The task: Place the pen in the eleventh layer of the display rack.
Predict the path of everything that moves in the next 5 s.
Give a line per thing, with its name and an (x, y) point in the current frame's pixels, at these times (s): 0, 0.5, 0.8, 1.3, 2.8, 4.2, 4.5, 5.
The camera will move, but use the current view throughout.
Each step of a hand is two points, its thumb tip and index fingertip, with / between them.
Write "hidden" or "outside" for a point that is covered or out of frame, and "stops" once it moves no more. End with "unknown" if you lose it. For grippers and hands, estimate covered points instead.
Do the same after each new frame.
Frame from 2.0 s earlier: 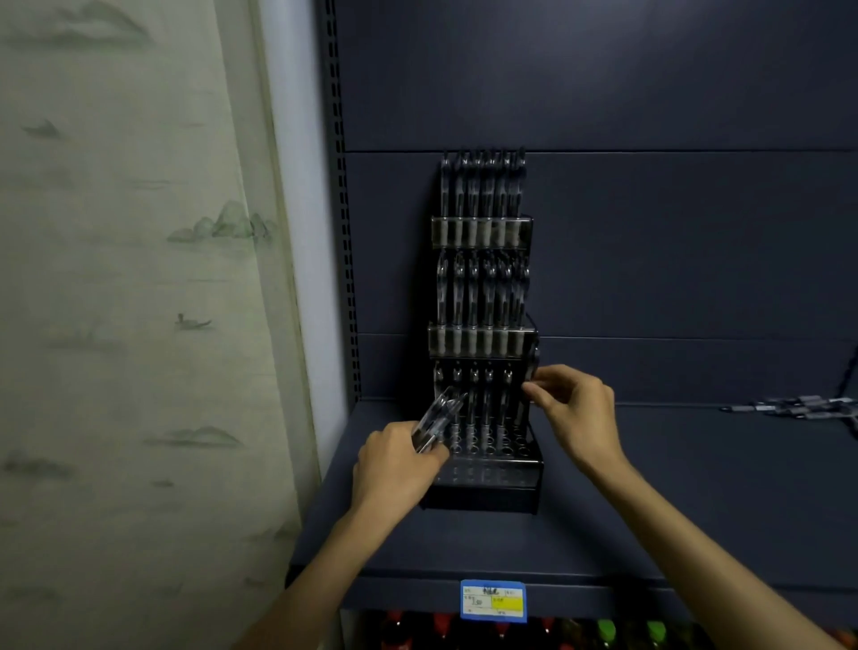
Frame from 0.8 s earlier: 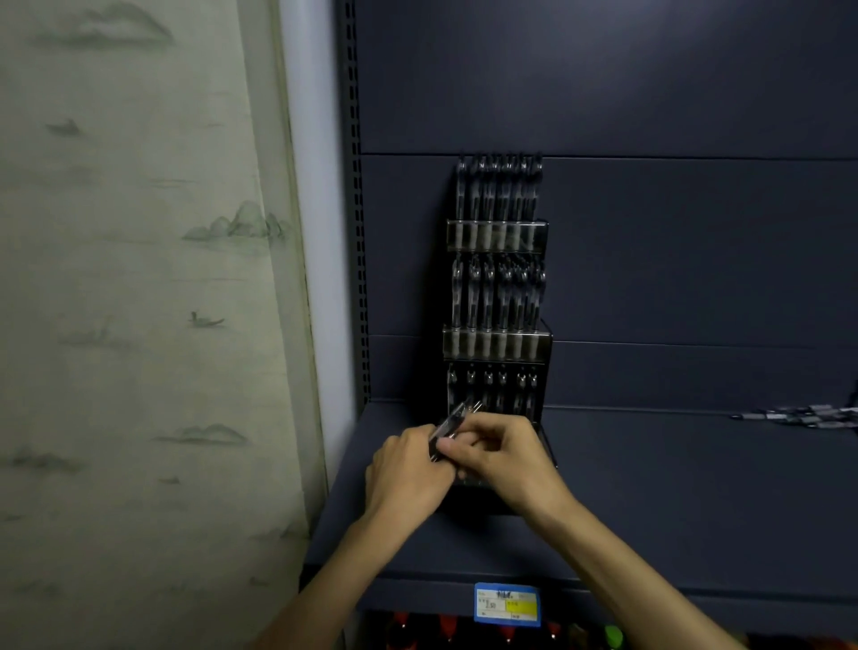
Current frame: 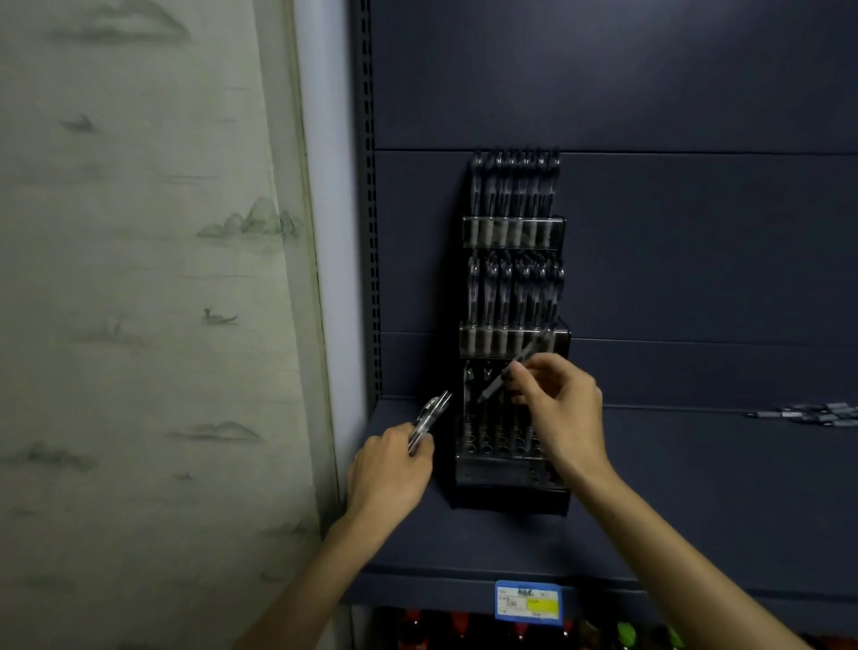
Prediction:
bunch of gel pens: (429, 420) (433, 420) (434, 419) (447, 422) (450, 415) hidden hidden hidden
black gel pen: (509, 373) (477, 383) (474, 402) (473, 407) (471, 396) stops
black gel pen: hidden hidden hidden hidden hidden (490, 407) (509, 401) (548, 371)
left hand: (423, 430)/(417, 457) (430, 433)/(417, 460) (432, 431)/(421, 459) (445, 435)/(437, 455) (456, 446)/(433, 458) (481, 439)/(469, 438) (492, 442)/(488, 432) (497, 445)/(481, 432)
right hand: (516, 365)/(514, 370) (475, 390)/(478, 396) (469, 412)/(472, 413) (470, 417)/(474, 414) (501, 378)/(502, 366) (486, 427)/(481, 427) (485, 424)/(485, 431) (549, 369)/(545, 374)

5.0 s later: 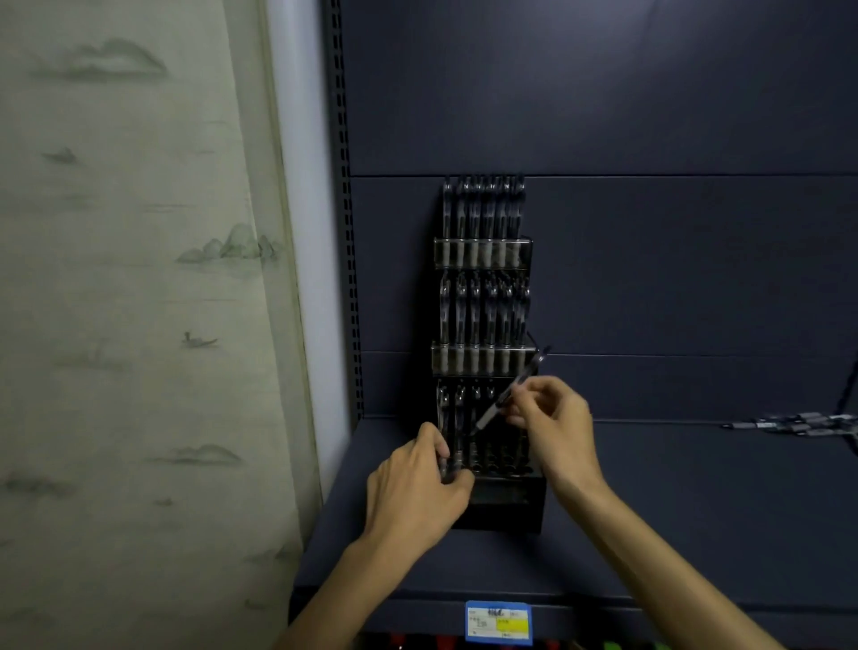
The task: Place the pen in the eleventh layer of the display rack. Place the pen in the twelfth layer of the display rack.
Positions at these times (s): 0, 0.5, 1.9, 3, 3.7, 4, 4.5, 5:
bunch of gel pens: (778, 423) (778, 423) (778, 423) (778, 423) (778, 423) (782, 433) (792, 434) (791, 433)
black gel pen: (512, 389) (484, 401) (483, 419) hidden hidden hidden hidden hidden
left hand: (466, 463)/(450, 451) (452, 464)/(436, 460) (582, 455)/(582, 428) (853, 435)/(828, 404) (839, 436)/(792, 408) (823, 433)/(792, 423) (824, 438)/(797, 430) (821, 442)/(799, 429)
right hand: (517, 386)/(513, 391) (483, 408)/(484, 409) (608, 452)/(609, 443) outside/(857, 440) outside outside outside outside

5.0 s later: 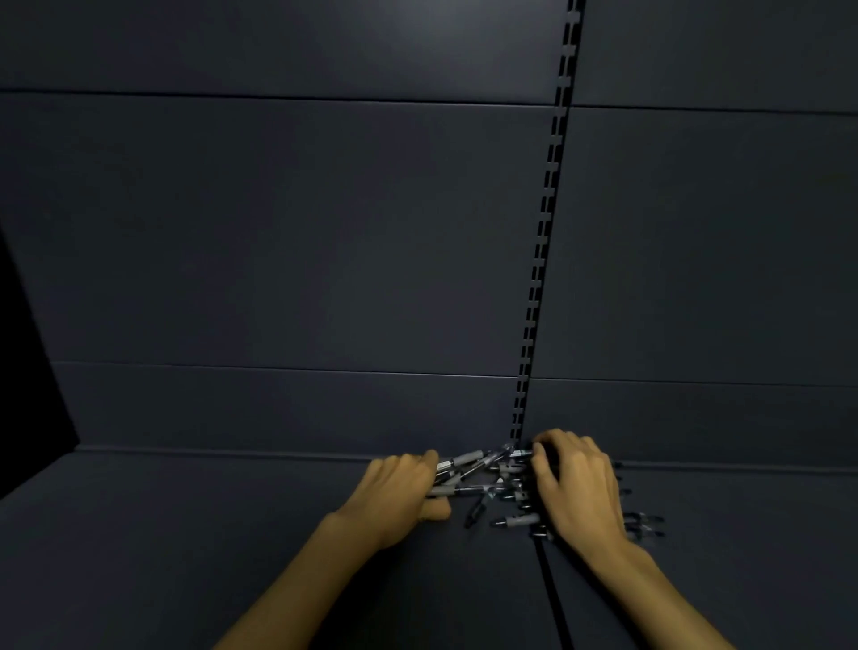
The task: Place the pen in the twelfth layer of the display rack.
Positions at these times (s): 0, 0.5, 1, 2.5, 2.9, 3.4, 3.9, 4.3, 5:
bunch of gel pens: (456, 473) (477, 420) (446, 401) (439, 437) (443, 433) (440, 431) (409, 435) (311, 437) (184, 470)
left hand: (445, 495)/(430, 475) (481, 465)/(467, 458) (468, 418)/(467, 380) (458, 451)/(466, 424) (464, 442)/(478, 448) (441, 449)/(467, 437) (418, 455)/(410, 479) (288, 477)/(283, 466) (127, 522)/(140, 498)
right hand: (540, 449)/(538, 452) (527, 379)/(546, 335) (449, 354)/(441, 313) (428, 404)/(423, 412) (436, 418)/(431, 392) (423, 438)/(433, 381) (395, 452)/(419, 451) (280, 461)/(282, 477) (69, 519)/(59, 530)

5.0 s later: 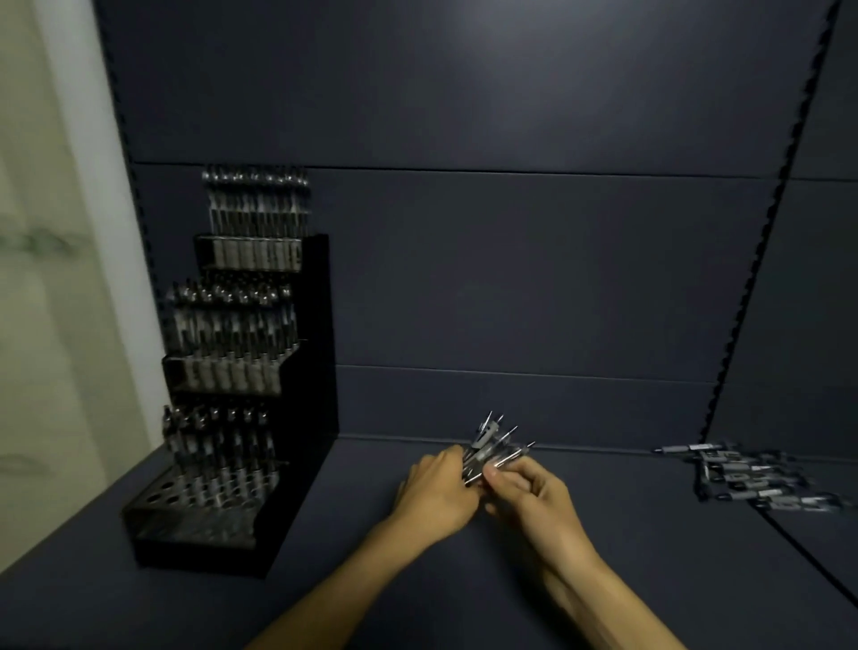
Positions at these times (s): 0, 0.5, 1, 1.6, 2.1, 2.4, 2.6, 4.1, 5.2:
bunch of gel pens: (484, 446) (349, 428) (198, 422) (151, 416) (161, 426) (160, 426) (162, 430) (165, 429) (167, 442)
black gel pen: (504, 460) (372, 446) (232, 435) (244, 418) (239, 434) (237, 441) (247, 448) (202, 458) (202, 458)
black gel pen: hidden hidden hidden hidden hidden hidden hidden (265, 399) (259, 455)
left hand: (482, 479)/(467, 464) (347, 472)/(340, 462) (200, 458)/(198, 447) (159, 431)/(137, 461) (169, 442)/(143, 464) (169, 443)/(149, 462) (169, 445)/(150, 465) (168, 445)/(144, 466) (169, 458)/(152, 476)
right hand: (483, 468)/(482, 475) (351, 458)/(346, 456) (228, 426)/(220, 441) (231, 419)/(235, 412) (220, 429)/(237, 421) (218, 437)/(235, 431) (225, 457)/(242, 454) (256, 402)/(259, 405) (246, 468)/(257, 456)

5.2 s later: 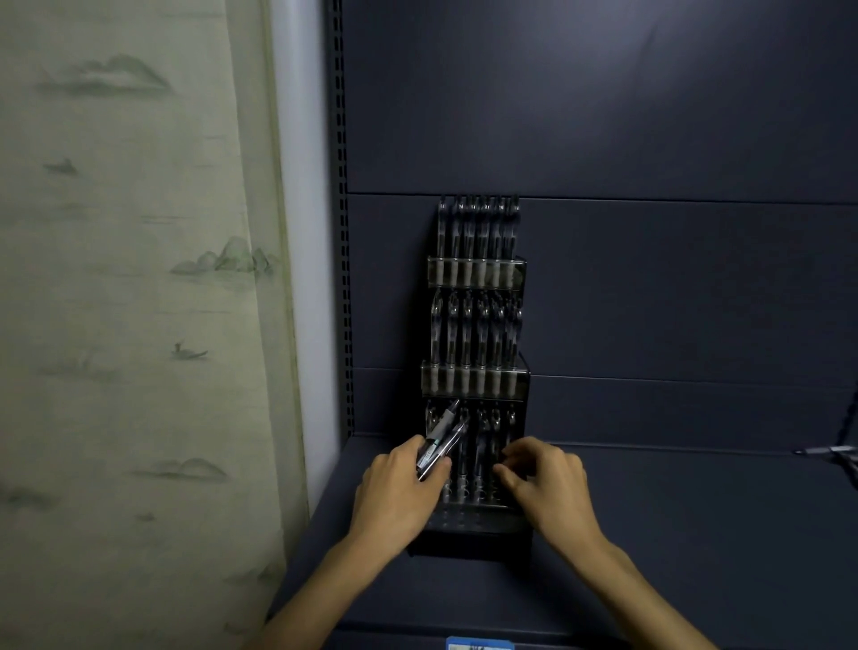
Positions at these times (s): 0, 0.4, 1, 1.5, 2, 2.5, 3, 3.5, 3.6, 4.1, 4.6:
bunch of gel pens: (441, 440) (460, 434) (459, 438) (444, 437) (443, 439) (442, 440) (441, 442) (440, 440) (433, 443) (429, 447) hidden
black gel pen: hidden (469, 441) (517, 426) (521, 419) (522, 419) (513, 443) (512, 454) hidden hidden hidden hidden
left hand: (446, 454)/(435, 470) (468, 453)/(454, 462) (466, 466)/(449, 476) (444, 467)/(431, 479) (441, 471)/(429, 482) (440, 472)/(429, 482) (438, 477)/(428, 486) (440, 474)/(434, 475) (438, 477)/(431, 478) (436, 482)/(431, 473) (384, 470)/(373, 473)
right hand: (495, 464)/(502, 453) (466, 449)/(468, 459) (519, 423)/(520, 431) (517, 423)/(521, 419) (518, 424)/(523, 421) (509, 448)/(514, 446) (524, 449)/(524, 441) (436, 450)/(441, 459) (445, 441)/(445, 454) (435, 444)/(433, 452) (443, 429)/(450, 421)

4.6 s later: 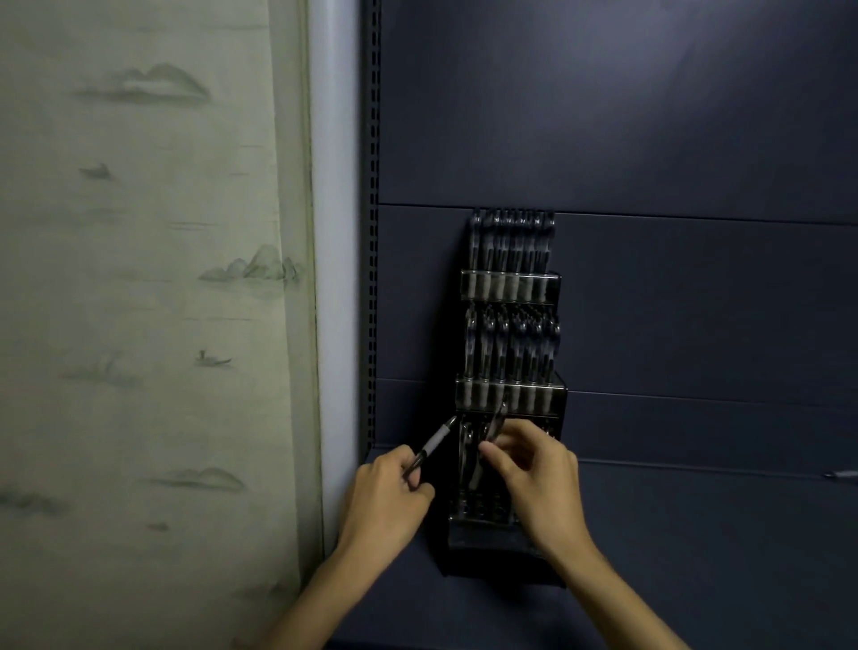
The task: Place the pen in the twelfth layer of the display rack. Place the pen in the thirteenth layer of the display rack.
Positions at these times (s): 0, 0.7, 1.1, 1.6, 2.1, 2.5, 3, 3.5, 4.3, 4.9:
black gel pen: (488, 444) (467, 465) (467, 469) (466, 473) (466, 473) (466, 473) (466, 473) (466, 473) hidden hidden
black gel pen: (430, 446) (439, 456) (447, 476) (476, 447) (495, 445) (492, 447) (485, 466) (498, 481) hidden hidden
left hand: (419, 485)/(410, 490) (432, 490)/(418, 495) (442, 489)/(433, 493) (432, 489)/(421, 493) (444, 491)/(430, 497) (448, 500)/(435, 506) (470, 507)/(453, 511) (649, 526)/(638, 501) (818, 517)/(773, 475) outside
right hand: (482, 445)/(490, 438) (455, 483)/(463, 479) (466, 480)/(456, 456) (507, 468)/(495, 456) (486, 457)/(491, 454) (484, 458)/(490, 457) (481, 497)/(489, 479) (658, 526)/(665, 504) (848, 530)/(823, 508) outside

